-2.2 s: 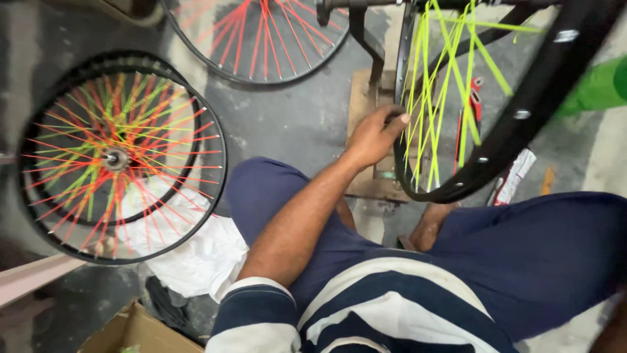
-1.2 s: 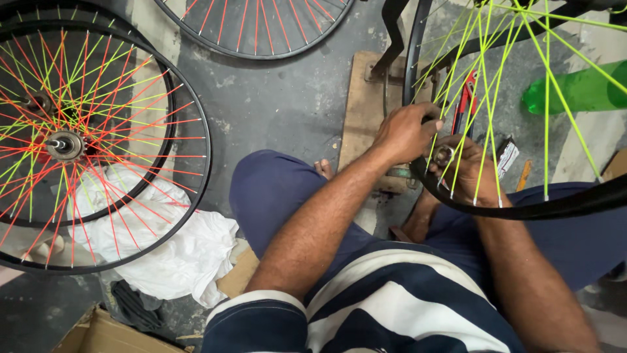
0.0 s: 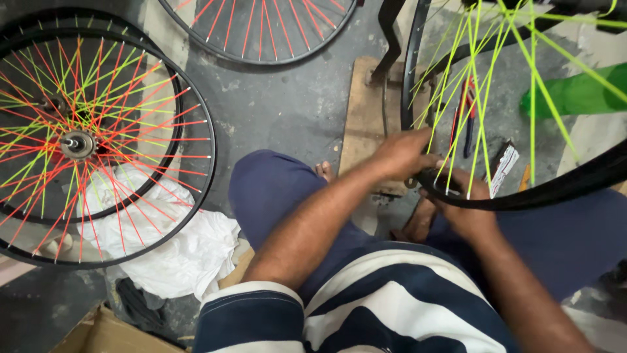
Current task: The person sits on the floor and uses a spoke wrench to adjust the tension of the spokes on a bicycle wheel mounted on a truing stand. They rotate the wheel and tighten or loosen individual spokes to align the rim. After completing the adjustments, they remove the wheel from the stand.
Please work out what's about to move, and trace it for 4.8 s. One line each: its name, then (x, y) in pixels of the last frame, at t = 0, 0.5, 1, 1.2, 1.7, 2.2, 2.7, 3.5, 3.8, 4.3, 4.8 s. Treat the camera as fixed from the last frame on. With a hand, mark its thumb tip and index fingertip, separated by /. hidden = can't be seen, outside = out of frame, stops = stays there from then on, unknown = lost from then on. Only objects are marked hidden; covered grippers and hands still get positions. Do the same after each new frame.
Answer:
black bicycle wheel with neon yellow spokes: (505, 74) (505, 63) (500, 78) (497, 80) (496, 78) (505, 72) (501, 79) (490, 91) stops
small round metal spoke wrench: (438, 169) (456, 184) (425, 151) (426, 160) (435, 172) (429, 167) (428, 165) (427, 162) (441, 155) (465, 143) (435, 162)
left hand: (440, 160)/(428, 143) (452, 189)/(465, 179) (430, 157)/(428, 139) (430, 170)/(436, 151) (431, 181)/(449, 165) (441, 175)/(433, 153) (451, 133)/(431, 113) (449, 136)/(430, 103) (449, 138)/(430, 103) (439, 121)/(438, 110) (442, 136)/(444, 126)
right hand: (432, 190)/(439, 172) (464, 208)/(470, 199) (455, 200)/(468, 191) (458, 202)/(471, 194) (466, 201)/(477, 194) (453, 203)/(457, 190) (426, 163)/(432, 151) (432, 171)/(429, 156) (422, 161)/(438, 155) (459, 157)/(463, 141) (439, 166)/(437, 147)

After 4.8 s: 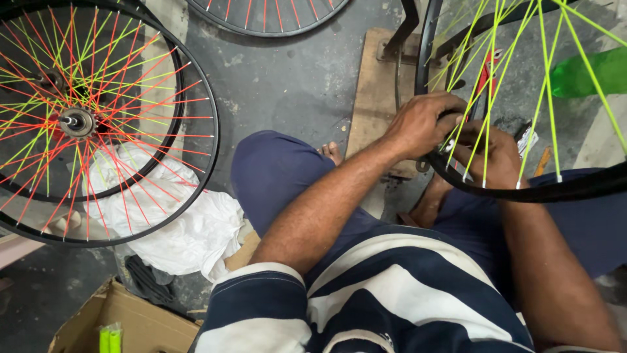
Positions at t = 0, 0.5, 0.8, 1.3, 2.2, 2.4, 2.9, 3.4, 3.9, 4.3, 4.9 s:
black bicycle wheel with neon yellow spokes: (519, 69) (522, 68) (520, 64) (524, 70) (516, 66) (517, 64) (555, 17) outside outside (483, 7) (481, 87)
small round metal spoke wrench: (450, 145) (444, 143) (471, 127) (442, 140) (436, 150) (438, 151) (473, 161) (434, 137) (461, 137) (481, 137) (456, 145)
left hand: (460, 117)/(462, 106) (447, 106)/(442, 86) (444, 111)/(443, 98) (448, 121)/(444, 108) (450, 139)/(445, 129) (453, 146)/(443, 126) (468, 162)/(486, 151) (438, 148)/(431, 125) (541, 138)/(522, 114) (418, 192)/(426, 167) (417, 189)/(424, 171)
right hand: (454, 149)/(452, 128) (436, 151)/(453, 142) (466, 143)/(472, 126) (444, 141)/(444, 128) (451, 164)/(455, 155) (443, 174)/(453, 160) (479, 185)/(488, 174) (443, 138)/(436, 120) (440, 113)/(446, 98) (471, 139)/(473, 130) (435, 156)/(432, 139)

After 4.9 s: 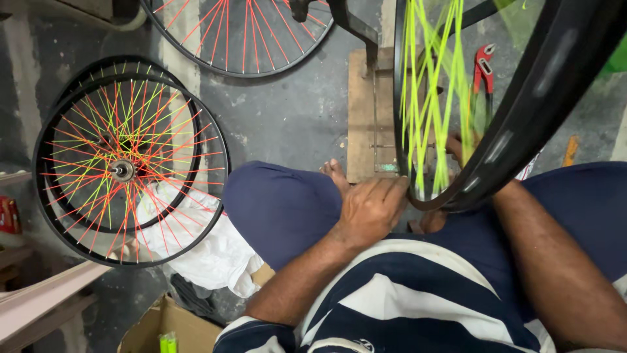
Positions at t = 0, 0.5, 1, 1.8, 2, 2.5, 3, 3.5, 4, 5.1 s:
black bicycle wheel with neon yellow spokes: (480, 78) (475, 86) (475, 89) (474, 86) (472, 81) (481, 71) (487, 69) (484, 59) (501, 53) (491, 58)
small round metal spoke wrench: (456, 143) (434, 152) (434, 156) (452, 130) (450, 140) (436, 149) (432, 153) (445, 163) (431, 148) (434, 148)
left hand: (401, 198)/(403, 180) (401, 198)/(402, 181) (402, 199)/(403, 183) (409, 209)/(414, 192) (420, 191)/(417, 169) (431, 121)/(427, 107) (437, 139)/(439, 123) (442, 155)/(423, 122) (444, 121)/(423, 81) (441, 123)/(428, 88)
right hand: (442, 156)/(438, 138) (435, 167)/(431, 143) (434, 163)/(430, 141) (455, 137)/(456, 128) (450, 144)/(454, 126) (439, 158)/(438, 138) (432, 155)/(442, 141) (448, 165)/(448, 149) (442, 146)/(439, 131) (436, 146)/(427, 126)

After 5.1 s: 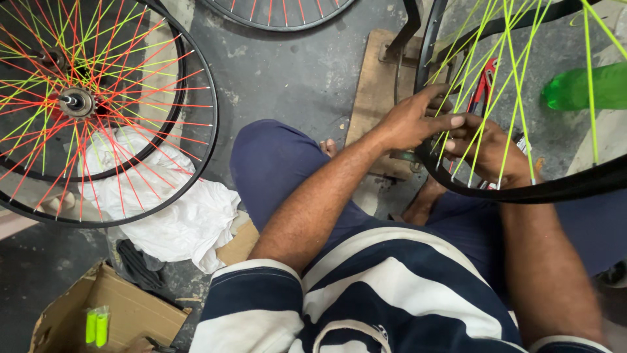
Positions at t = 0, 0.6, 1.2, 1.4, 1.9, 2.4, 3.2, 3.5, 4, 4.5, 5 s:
black bicycle wheel with neon yellow spokes: (519, 69) (521, 71) (519, 73) (518, 73) (522, 62) (538, 46) (526, 58) (525, 61) (519, 69) stops
small round metal spoke wrench: (443, 145) (436, 142) (457, 144) (445, 145) (446, 151) (440, 153) (441, 120) (442, 138) (448, 152) (458, 136) (466, 122)
left hand: (459, 121)/(446, 86) (460, 122)/(449, 87) (447, 117)/(450, 100) (449, 119)/(451, 100) (448, 147)/(445, 117) (440, 160)/(455, 141) (446, 126)/(445, 110) (448, 149)/(447, 130) (449, 162)/(453, 143) (448, 134)/(435, 130) (459, 118)/(449, 113)
right hand: (446, 143)/(439, 123) (430, 150)/(437, 137) (457, 148)/(458, 129) (444, 146)/(444, 131) (456, 147)/(457, 136) (449, 195)/(455, 176) (457, 191)/(463, 177) (443, 177)/(447, 167) (444, 180)/(450, 168) (446, 163)/(454, 137) (465, 132)/(470, 118)

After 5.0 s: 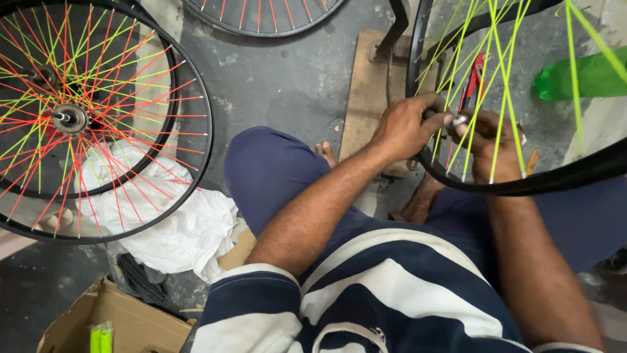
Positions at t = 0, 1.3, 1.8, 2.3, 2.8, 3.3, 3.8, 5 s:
black bicycle wheel with neon yellow spokes: (509, 69) (529, 87) (506, 85) (502, 84) (530, 65) (522, 71) (521, 71) (519, 63)
small round metal spoke wrench: (458, 121) (430, 118) (479, 124) (469, 116) (450, 130) (458, 144) (448, 144) (445, 134)
left hand: (450, 117)/(441, 113) (455, 111)/(453, 89) (441, 185)/(446, 165) (444, 194)/(447, 172) (464, 161)/(460, 137) (475, 105)/(458, 80) (474, 104)/(458, 80) (449, 137)/(455, 118)
right hand: (458, 131)/(462, 117) (436, 118)/(435, 111) (483, 118)/(487, 107) (471, 117)/(474, 102) (456, 131)/(454, 116) (464, 142)/(456, 129) (454, 147)/(445, 130) (453, 143)/(461, 129)

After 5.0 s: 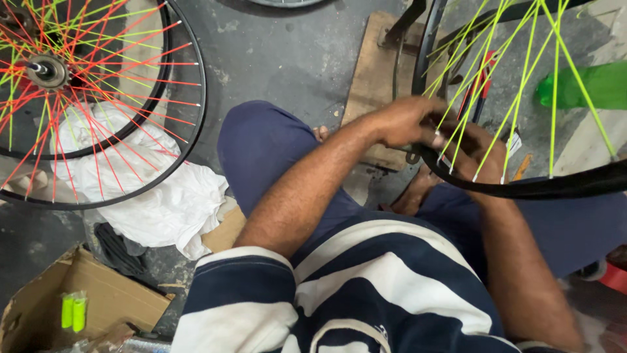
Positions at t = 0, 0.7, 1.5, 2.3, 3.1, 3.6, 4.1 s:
black bicycle wheel with neon yellow spokes: (519, 69) (539, 19) (530, 41) (542, 32) (535, 61) (526, 69) (528, 61)
small round metal spoke wrench: (438, 135) (455, 155) (440, 129) (449, 148) (481, 163) (427, 129) (440, 144)
left hand: (441, 139)/(449, 119) (453, 160)/(467, 148) (440, 141)/(442, 122) (458, 159)/(454, 138) (470, 168)/(481, 144) (419, 133)/(434, 116) (433, 145)/(454, 127)
right hand: (444, 145)/(453, 132) (449, 177)/(457, 167) (465, 171)/(475, 167) (490, 190)/(502, 171) (497, 188)/(520, 171) (490, 187)/(516, 169) (496, 188)/(516, 174)

